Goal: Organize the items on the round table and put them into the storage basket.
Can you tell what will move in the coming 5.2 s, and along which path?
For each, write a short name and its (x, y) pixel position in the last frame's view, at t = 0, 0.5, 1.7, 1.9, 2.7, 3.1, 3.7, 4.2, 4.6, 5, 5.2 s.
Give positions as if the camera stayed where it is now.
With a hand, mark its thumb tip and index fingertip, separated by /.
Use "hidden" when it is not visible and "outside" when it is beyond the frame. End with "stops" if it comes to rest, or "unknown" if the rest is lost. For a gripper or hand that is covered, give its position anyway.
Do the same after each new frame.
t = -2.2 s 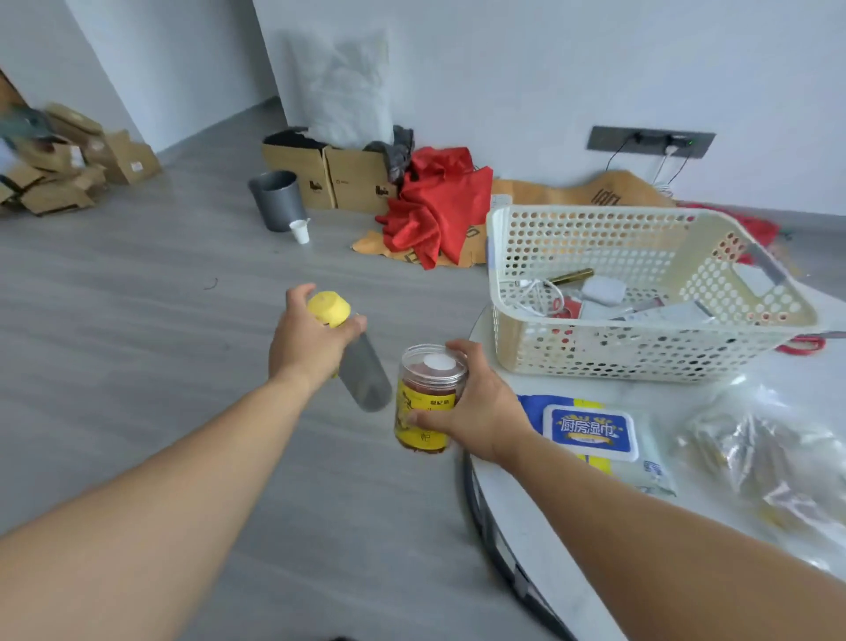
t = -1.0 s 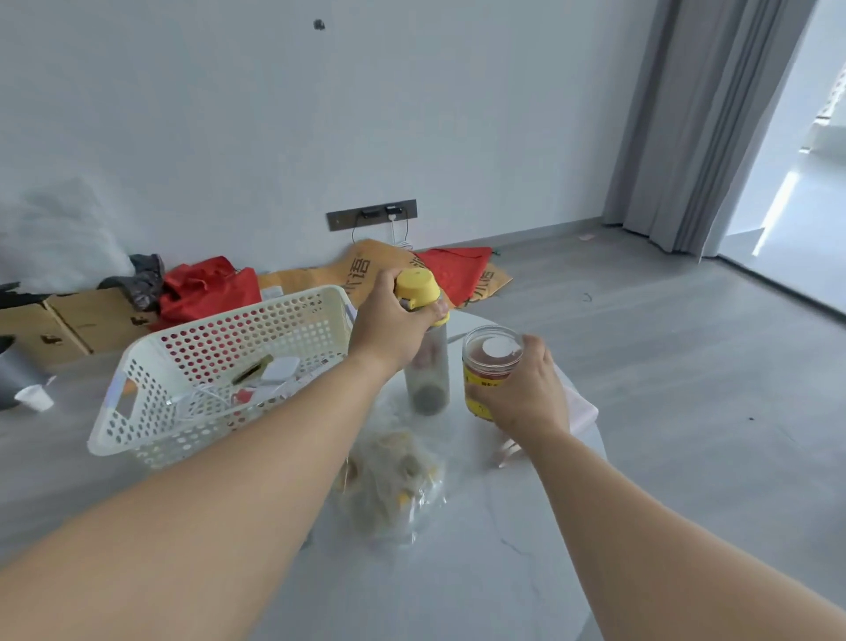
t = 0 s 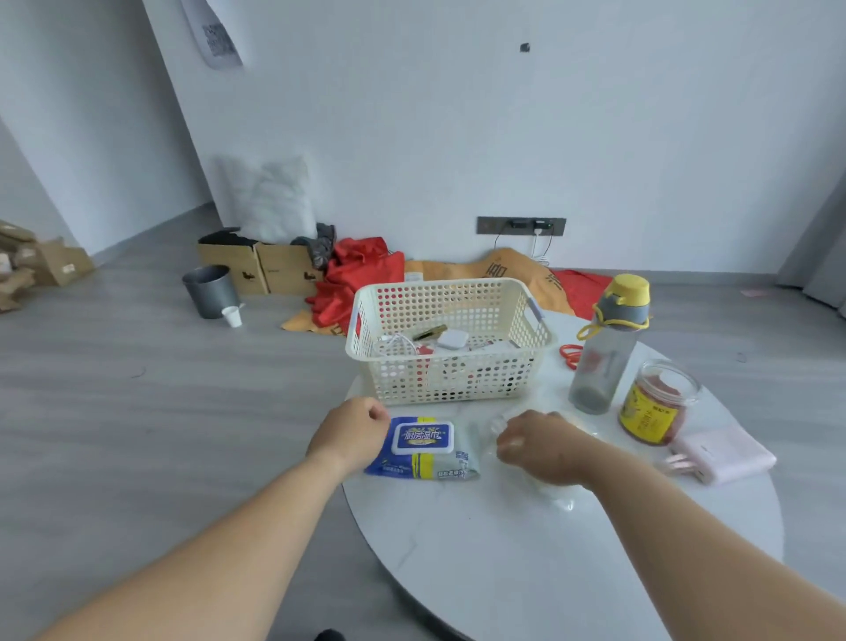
blue wet wipes pack: (423, 448) (423, 448) (423, 448) (423, 448) (423, 448) (471, 446) (529, 409) (531, 410) (533, 404) stops
clear plastic bag of snacks: (542, 459) (563, 448) (517, 381) (468, 312) (409, 369) stops
white perforated storage basket: (449, 341) (449, 341) (449, 341) (449, 341) (425, 350) (400, 356) (398, 368) stops
pale pink power bank: (724, 453) (724, 453) (724, 453) (724, 453) (724, 453) (724, 453) (724, 453) (724, 453) (724, 453) (702, 456) (700, 456)
left hand: (380, 416)/(392, 425) (425, 453)/(419, 413) (458, 334)/(475, 330) (414, 316)/(425, 317) (395, 375)/(377, 390) (404, 389)/(387, 397) (465, 379)/(444, 364) (551, 455)/(570, 441) (561, 444)/(580, 417) (561, 445)/(576, 445) (557, 458)/(572, 466)
right hand: (499, 447)/(496, 443) (546, 431)/(538, 434) (547, 345)/(550, 354) (507, 304)/(504, 311) (449, 376)/(443, 370) (480, 474)/(478, 412) (576, 414)/(556, 407) (721, 394)/(728, 388) (729, 410)/(718, 377) (709, 498)/(697, 435) (699, 494)/(707, 456)

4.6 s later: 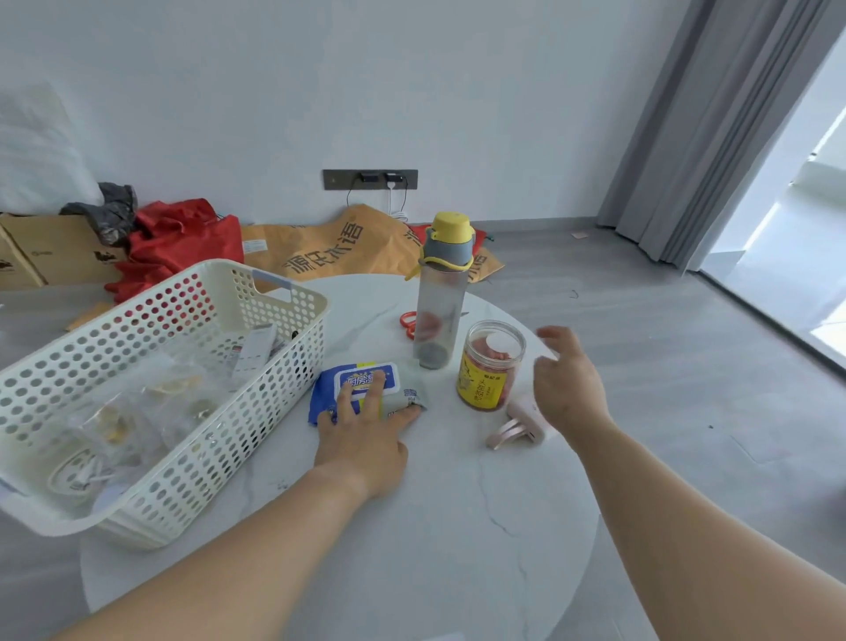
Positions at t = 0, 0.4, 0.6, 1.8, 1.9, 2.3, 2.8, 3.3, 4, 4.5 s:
clear water bottle with yellow cap: (442, 291) (442, 291) (442, 291) (442, 291) (442, 291) (442, 291) (442, 291) (442, 291) (483, 314) (481, 309)
jar with yellow label: (489, 366) (489, 366) (489, 366) (489, 366) (489, 366) (489, 366) (478, 384) (377, 451) stops
pale pink power bank: (531, 412) (531, 423) (529, 424) (129, 380) (154, 381) stops
left hand: (395, 437)/(416, 399) (389, 444)/(409, 436) (383, 464)/(402, 465) (139, 394)/(56, 389) (147, 406)/(81, 402) (370, 436)/(373, 433) (369, 445)/(382, 402) (340, 365)/(362, 389) (384, 412)/(386, 398) (331, 365)/(362, 401)
right hand: (552, 368)/(542, 333) (541, 459)/(529, 393) (532, 457)/(538, 416) (379, 418)/(384, 431) (398, 426)/(405, 440) (496, 339)/(505, 329) (468, 376)/(490, 355) (395, 345)/(407, 370) (459, 336)/(492, 318) (403, 345)/(403, 362)

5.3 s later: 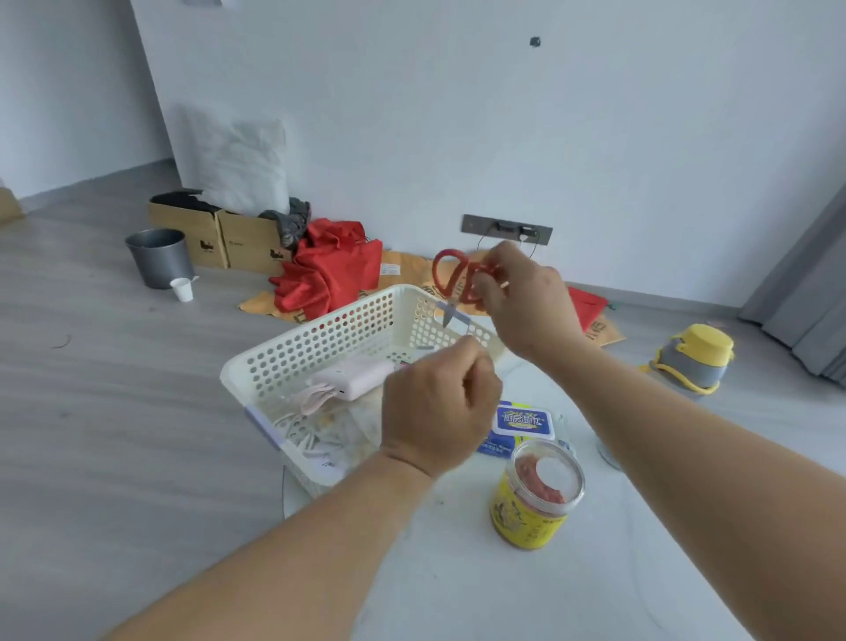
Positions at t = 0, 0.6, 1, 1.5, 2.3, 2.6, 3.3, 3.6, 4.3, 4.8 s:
red-handled scissors: (457, 282) (369, 427) (357, 426) (342, 425) stops
white remote control: (420, 375) (420, 375) (419, 371) (590, 349) (669, 583) (670, 584) (669, 576) stops
left hand: (483, 357)/(482, 377) (364, 399)/(360, 382) (375, 408)/(382, 392) (503, 417)/(508, 419) (573, 526)/(550, 419) (576, 534)/(553, 419) (503, 411)/(524, 441) (509, 409)/(527, 433) (314, 421)/(228, 414) (326, 455)/(327, 451)
right hand: (481, 275)/(484, 275) (441, 368)/(405, 352) (435, 349)/(412, 342) (576, 405)/(599, 390) (640, 568)/(668, 570) (641, 576)/(673, 572) (687, 491)/(639, 446) (653, 476)/(633, 459) (571, 467)/(539, 465) (481, 445)/(458, 455)

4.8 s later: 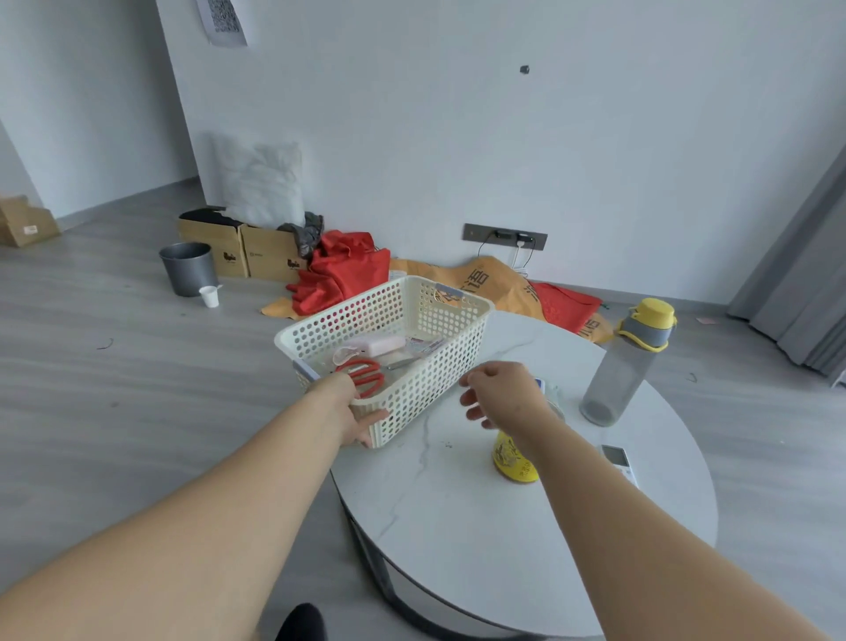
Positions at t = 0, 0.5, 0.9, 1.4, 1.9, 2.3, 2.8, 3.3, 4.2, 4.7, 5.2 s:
white perforated storage basket: (389, 354) (424, 221) (789, 167) outside outside hidden hidden hidden hidden outside outside
left hand: (363, 398)/(361, 400) (369, 303)/(370, 291) (668, 251)/(678, 234) outside/(828, 274) outside outside unknown
right hand: (478, 383)/(462, 390) (640, 308)/(617, 309) outside outside outside unknown

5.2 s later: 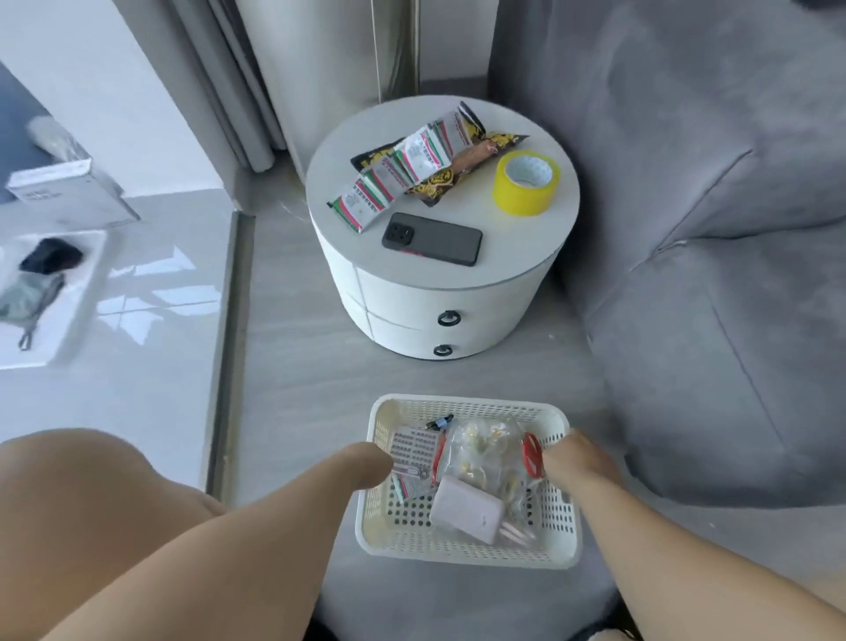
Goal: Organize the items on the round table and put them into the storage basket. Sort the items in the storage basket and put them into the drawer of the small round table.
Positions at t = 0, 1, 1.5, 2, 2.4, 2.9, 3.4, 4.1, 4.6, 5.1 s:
white wooden drawer with ring pull: (443, 344) (443, 344) (440, 346) (447, 359) (438, 365) (442, 372) (448, 393) stops
yellow tape roll: (526, 182) (526, 182) (526, 182) (526, 182) (526, 182) (526, 182) (526, 182) (526, 182) (538, 211) (461, 385)
left hand: (373, 462)/(374, 470) (381, 406)/(383, 419) (372, 273)/(379, 293) (369, 280)/(377, 299) (423, 343)/(438, 392) (442, 360)/(433, 407) (446, 405)/(436, 440) (451, 279)/(413, 278) (451, 274)/(410, 267) (420, 386)/(440, 386)
right hand: (551, 452)/(559, 455) (523, 400)/(525, 411) (429, 344)/(433, 351) (446, 384)/(445, 390) (488, 327)/(490, 307) (485, 303)/(491, 296) (482, 292)/(478, 275) (543, 214)/(536, 203) (523, 236)/(534, 230) (470, 402)/(462, 391)

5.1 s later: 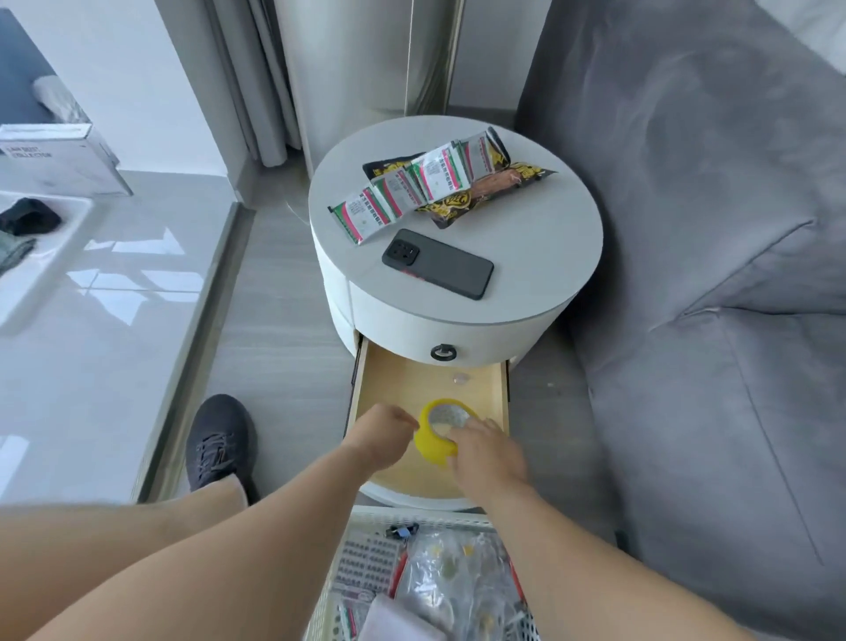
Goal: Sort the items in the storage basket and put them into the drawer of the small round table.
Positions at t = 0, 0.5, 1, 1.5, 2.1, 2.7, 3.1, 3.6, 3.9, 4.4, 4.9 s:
clear plastic bag of snacks: (456, 579) (456, 579) (456, 579) (456, 579) (456, 579) (456, 579) (456, 579) (456, 579) (456, 579) (457, 592) outside
yellow tape roll: (446, 430) (430, 399) (423, 400) (425, 405) (428, 400) (470, 379) stops
left hand: (400, 427)/(422, 430) (412, 412)/(416, 399) (393, 406)/(402, 398) (403, 414)/(392, 397) (411, 404)/(399, 395) (452, 392)/(459, 391) (471, 399)/(470, 391) (402, 471)/(403, 477) (421, 509)/(428, 513) (380, 617)/(390, 628) (437, 616)/(475, 544)
right hand: (452, 452)/(446, 437) (491, 419)/(480, 413) (491, 419)/(480, 423) (464, 376)/(462, 393) (478, 385)/(478, 385) (511, 410)/(501, 387) (511, 406)/(503, 378) (492, 504)/(482, 483) (514, 534)/(501, 550) outside (520, 616)/(518, 625)

